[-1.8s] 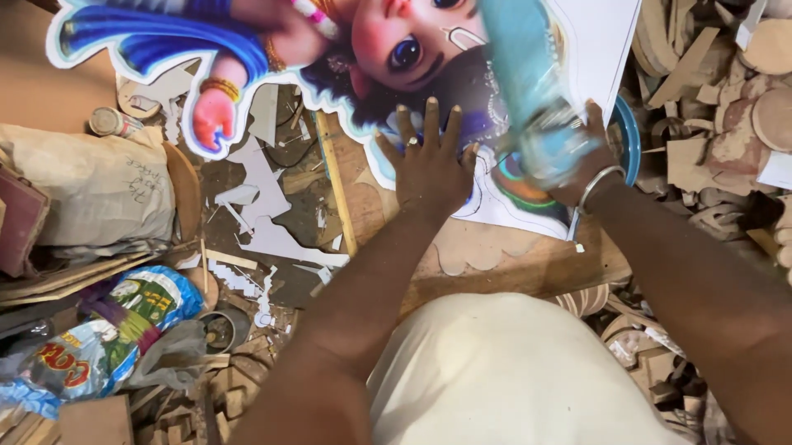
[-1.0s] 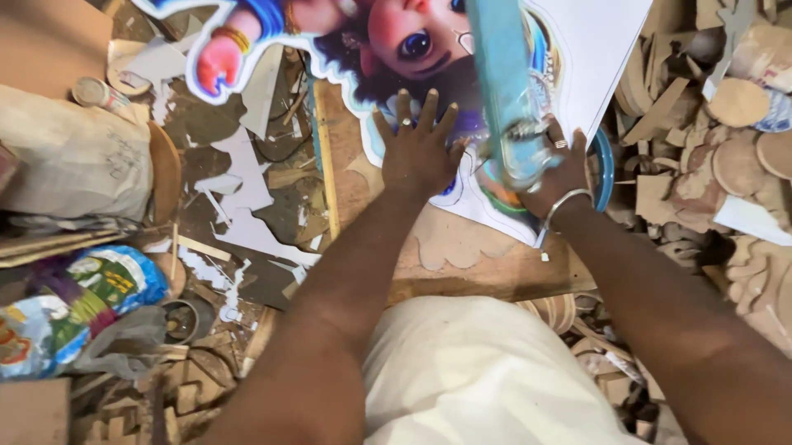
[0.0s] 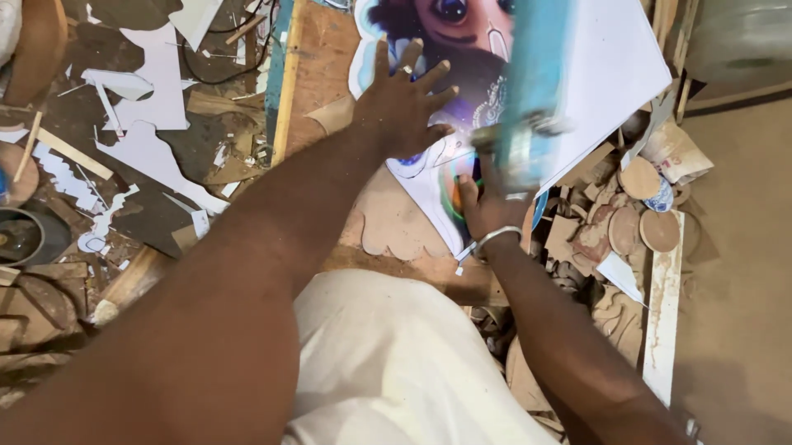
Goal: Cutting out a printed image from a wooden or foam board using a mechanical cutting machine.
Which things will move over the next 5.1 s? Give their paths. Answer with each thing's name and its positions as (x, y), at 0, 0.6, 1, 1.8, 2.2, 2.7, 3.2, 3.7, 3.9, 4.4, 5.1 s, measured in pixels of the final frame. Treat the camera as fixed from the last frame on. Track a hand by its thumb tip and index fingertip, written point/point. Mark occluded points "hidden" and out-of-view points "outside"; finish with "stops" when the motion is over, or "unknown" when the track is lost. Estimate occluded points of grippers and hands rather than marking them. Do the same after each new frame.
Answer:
white board with printed child Krishna image: (501, 68) (512, 70) (519, 69) (529, 69) (529, 71) (533, 72) (529, 71) (536, 69) stops
left hand: (449, 132)/(452, 88) (453, 132)/(461, 90) (452, 137)/(465, 96) (457, 134)/(463, 97) (459, 134)/(465, 96) (459, 136)/(469, 100) (459, 130)/(470, 92) (460, 126)/(468, 89) (463, 125)/(469, 88) (466, 133)/(474, 93) (462, 134)/(474, 101)
right hand: (462, 180)/(485, 152) (451, 187)/(469, 179) (450, 189)/(469, 159) (456, 183)/(476, 155) (451, 181)/(476, 153) (447, 180)/(469, 161) (448, 176)/(472, 156) (454, 175)/(473, 145) (455, 175)/(475, 141) (446, 179)/(469, 153) (444, 174)/(459, 152)

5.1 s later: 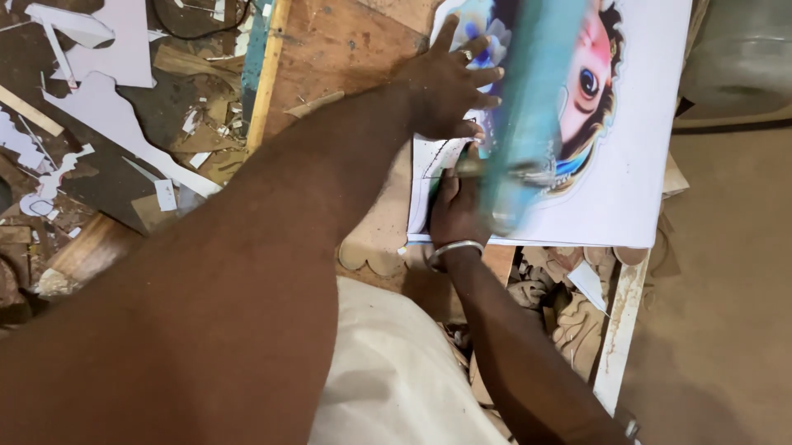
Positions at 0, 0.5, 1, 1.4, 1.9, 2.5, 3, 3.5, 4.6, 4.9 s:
white board with printed child Krishna image: (563, 80) (566, 86) (567, 83) (573, 76) (578, 68) (578, 67) (578, 67) (583, 58) (610, 59) (615, 59)
small white board offcut: hidden hidden hidden hidden hidden hidden hidden hidden (444, 130) (444, 81)
left hand: (476, 139)/(491, 106) (477, 136)/(488, 108) (476, 133)/(498, 105) (479, 132)/(502, 101) (480, 127)/(499, 100) (485, 121)/(512, 81) (483, 123)/(502, 92) (482, 108)/(499, 76) (435, 160)/(440, 76) (417, 88)/(424, 72)
right hand: (451, 177)/(468, 155) (450, 170)/(469, 143) (447, 164)/(457, 158) (446, 162)/(473, 134) (452, 160)/(476, 137) (451, 155)/(474, 130) (452, 153)/(475, 129) (458, 156)/(478, 131) (467, 156)/(490, 131) (470, 160)/(493, 135)

